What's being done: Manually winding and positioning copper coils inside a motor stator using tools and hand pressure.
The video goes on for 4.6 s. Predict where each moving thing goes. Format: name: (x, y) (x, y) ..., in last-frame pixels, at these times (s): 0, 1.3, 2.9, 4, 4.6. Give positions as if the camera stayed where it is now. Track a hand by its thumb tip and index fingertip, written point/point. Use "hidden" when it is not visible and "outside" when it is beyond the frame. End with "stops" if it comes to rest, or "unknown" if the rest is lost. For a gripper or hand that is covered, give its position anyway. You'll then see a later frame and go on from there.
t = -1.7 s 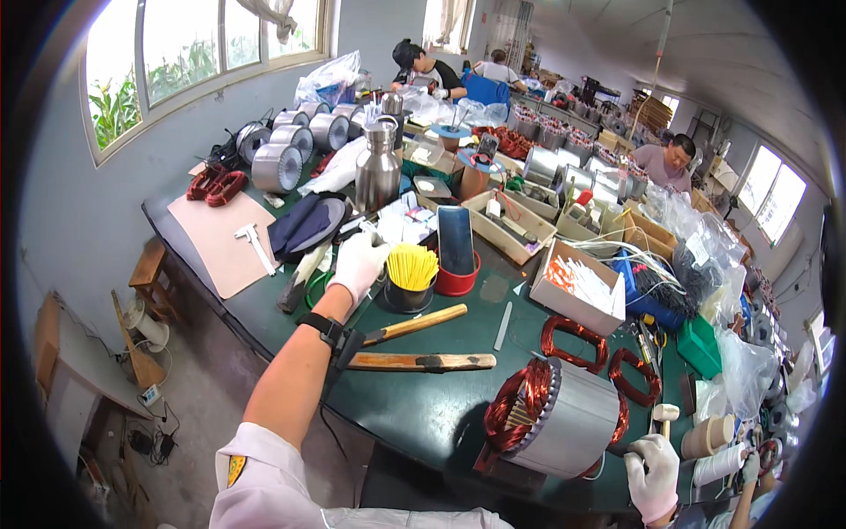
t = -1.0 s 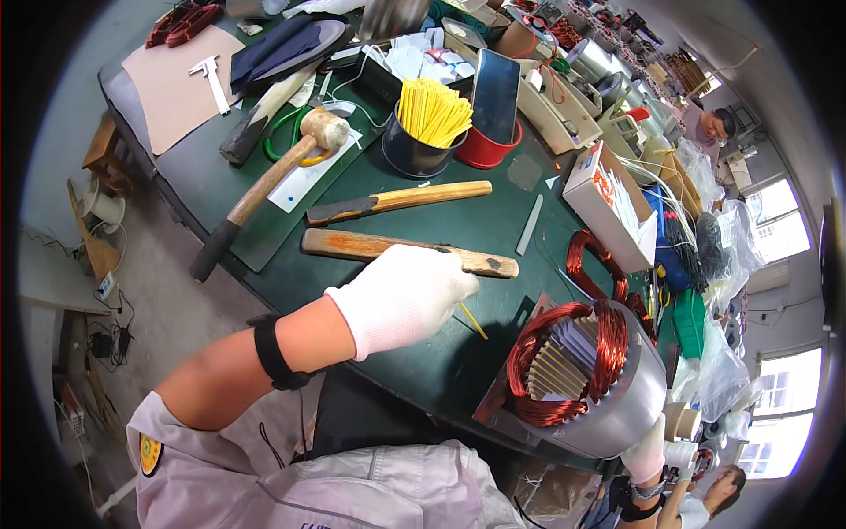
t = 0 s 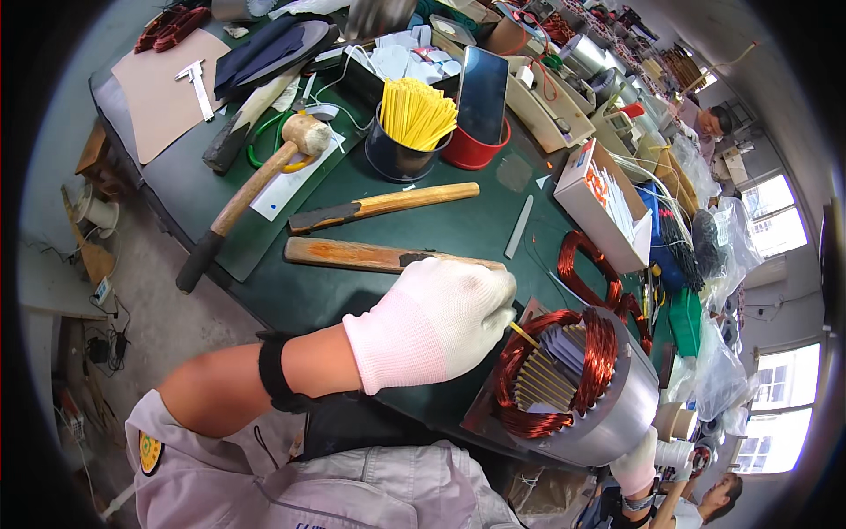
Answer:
steel motor stator with copper windings: (582, 386) (550, 373) (580, 389) (581, 400) (548, 392)
flat grey strip tool: (518, 226) (518, 226) (493, 255) hidden (461, 270)
black-handled metal pressing tool: hidden (590, 406) hidden hidden (608, 413)
left hand: (499, 315)/(490, 308) (497, 317)/(479, 312) (489, 243)/(491, 234) (513, 350)/(500, 338) (491, 362)/(482, 345)
right hand: (604, 442)/(617, 416) (592, 415)/(607, 420) (666, 378)/(662, 356) (674, 387)/(667, 366) (554, 431)/(560, 409)

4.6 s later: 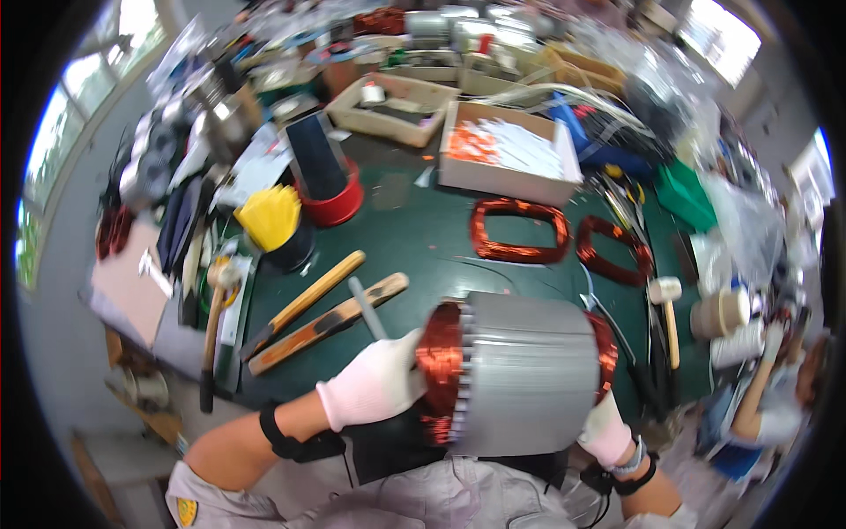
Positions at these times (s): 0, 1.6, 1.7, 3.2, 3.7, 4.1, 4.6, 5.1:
steel motor stator with copper windings: (518, 374) (456, 363) (453, 363) (443, 359) (448, 363) (431, 361) (413, 372) (378, 411)
flat metal file: hidden (669, 334) (669, 334) (669, 334) (662, 329) (665, 341) (585, 385) (565, 381)
left hand: (432, 375)/(425, 361) (320, 364)/(337, 347) (318, 364)/(335, 347) (393, 392)/(399, 363) (383, 395)/(395, 373) (335, 403)/(345, 380) (318, 403)/(327, 378) (303, 420)/(307, 396)
right hand: (551, 407)/(551, 381) (528, 396)/(520, 362) (526, 397)/(515, 362) (658, 375)/(659, 367) (678, 355)/(679, 339) (681, 372)/(682, 365) (615, 403)/(604, 396) (600, 405)/(587, 393)

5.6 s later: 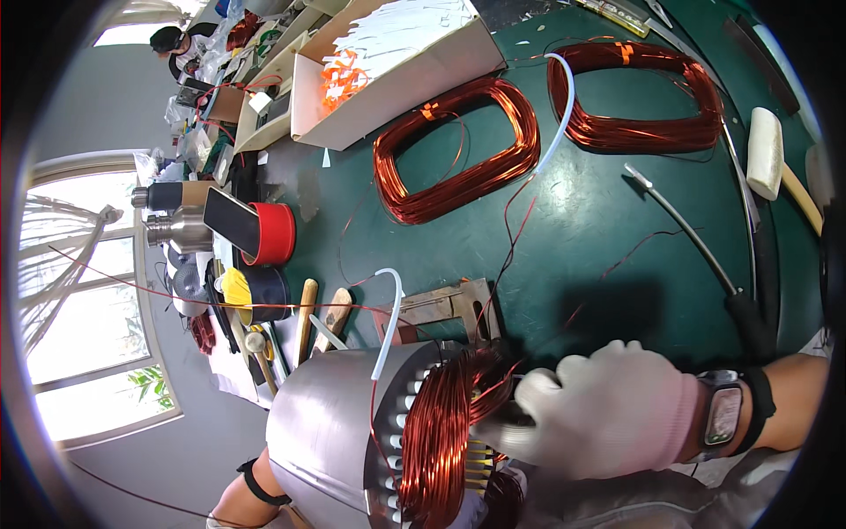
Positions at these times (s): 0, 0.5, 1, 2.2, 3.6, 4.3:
steel motor stator with copper windings: (377, 436) (388, 393) (431, 372) (416, 377) (386, 448) (390, 440)
black-handled metal pressing tool: (714, 264) (714, 264) (714, 264) (716, 364) (539, 406) (521, 367)
flat metal file: (492, 421) (547, 398) outside (756, 224) stops
left hand: (352, 441)/(347, 421) (373, 411)/(367, 391) (390, 391)/(373, 373) (289, 401)/(276, 380) (259, 464)/(257, 433) (254, 440)/(256, 418)
right hand: (529, 433)/(520, 408) (629, 413)/(626, 400) (644, 28)/outside (731, 401)/(752, 369) (580, 434)/(534, 415) (613, 410)/(553, 382)

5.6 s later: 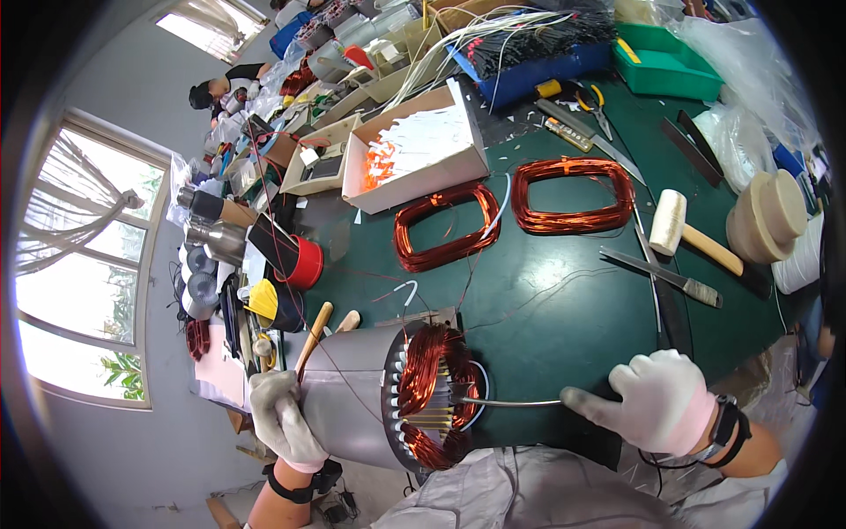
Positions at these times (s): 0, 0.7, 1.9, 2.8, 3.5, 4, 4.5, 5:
black-handled metal pressing tool: (545, 403) (547, 411) (539, 398) (534, 379) (541, 376) (536, 377) stops
left hand: (282, 393)/(287, 379) (282, 402)/(284, 389) (286, 397)/(288, 388) (363, 212)/(358, 203) (337, 153)/(333, 151) (369, 203)/(369, 202) stops
right hand: (597, 407)/(582, 398) (595, 418)/(570, 408) (595, 407)/(562, 395) (557, 395)/(546, 369) (560, 397)/(550, 368) (558, 396)/(549, 367) stops

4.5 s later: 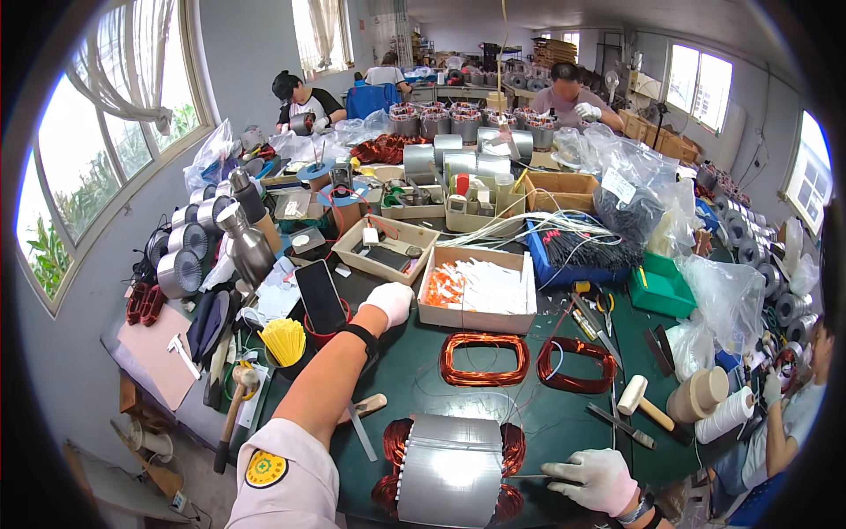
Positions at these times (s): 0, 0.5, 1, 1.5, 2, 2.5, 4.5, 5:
thin yellow slot wedge: hidden hidden hidden hidden hidden hidden (382, 463) (408, 461)
black-handled metal pressing tool: (535, 476) (533, 475) (531, 477) (570, 469) hidden hidden hidden hidden
left hand: (403, 307)/(402, 306) (403, 307)/(404, 305) (404, 286)/(398, 281) (388, 395)/(390, 380) (423, 494)/(413, 467) (425, 493)/(412, 465) (348, 469)/(347, 464) (375, 459)/(371, 459)
right hand: (549, 489)/(546, 470) (548, 485)/(544, 468) (544, 488)/(543, 468) (559, 480)/(583, 472) (575, 485)/(574, 472) (556, 485)/(552, 470) (565, 480)/(568, 459) (570, 488)/(575, 458)

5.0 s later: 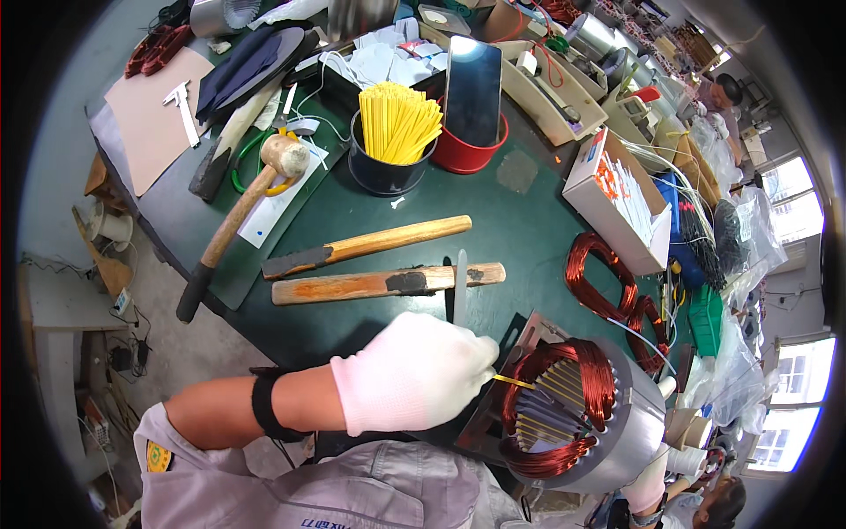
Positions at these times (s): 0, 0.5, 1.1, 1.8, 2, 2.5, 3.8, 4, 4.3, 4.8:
steel motor stator with copper windings: (584, 413) (584, 413) (584, 413) (584, 413) (584, 413) (584, 413) (577, 419) (578, 420) (607, 422) (607, 422)
thin yellow slot wedge: (514, 382) (520, 378) (525, 380) (478, 361) (485, 362) (502, 366) hidden hidden hidden hidden
flat grey strip tool: (460, 294) (460, 294) (460, 294) (460, 294) (460, 294) (465, 332) (516, 378) (502, 344) (647, 466) (634, 440)
black-handled metal pressing tool: hidden hidden (616, 438) (595, 428) (594, 427) (626, 436) hidden hidden (649, 414) (649, 414)
left hand: (479, 370)/(468, 365) (497, 367)/(484, 358) (512, 371)/(478, 360) (485, 360)/(449, 350) (479, 361)/(455, 350) (458, 313)/(466, 305) (477, 380)/(474, 364) (465, 352)/(475, 331) (623, 458)/(651, 446) (497, 324)/(511, 301)
right hand: (604, 457)/(621, 429) (605, 438)/(610, 430) (611, 444)/(622, 445) (604, 445)/(618, 446) (606, 443)/(613, 441) (629, 457)/(628, 460) (670, 413)/(660, 397) (682, 427)/(678, 411) (668, 497)/(703, 449) (630, 453)/(634, 444)

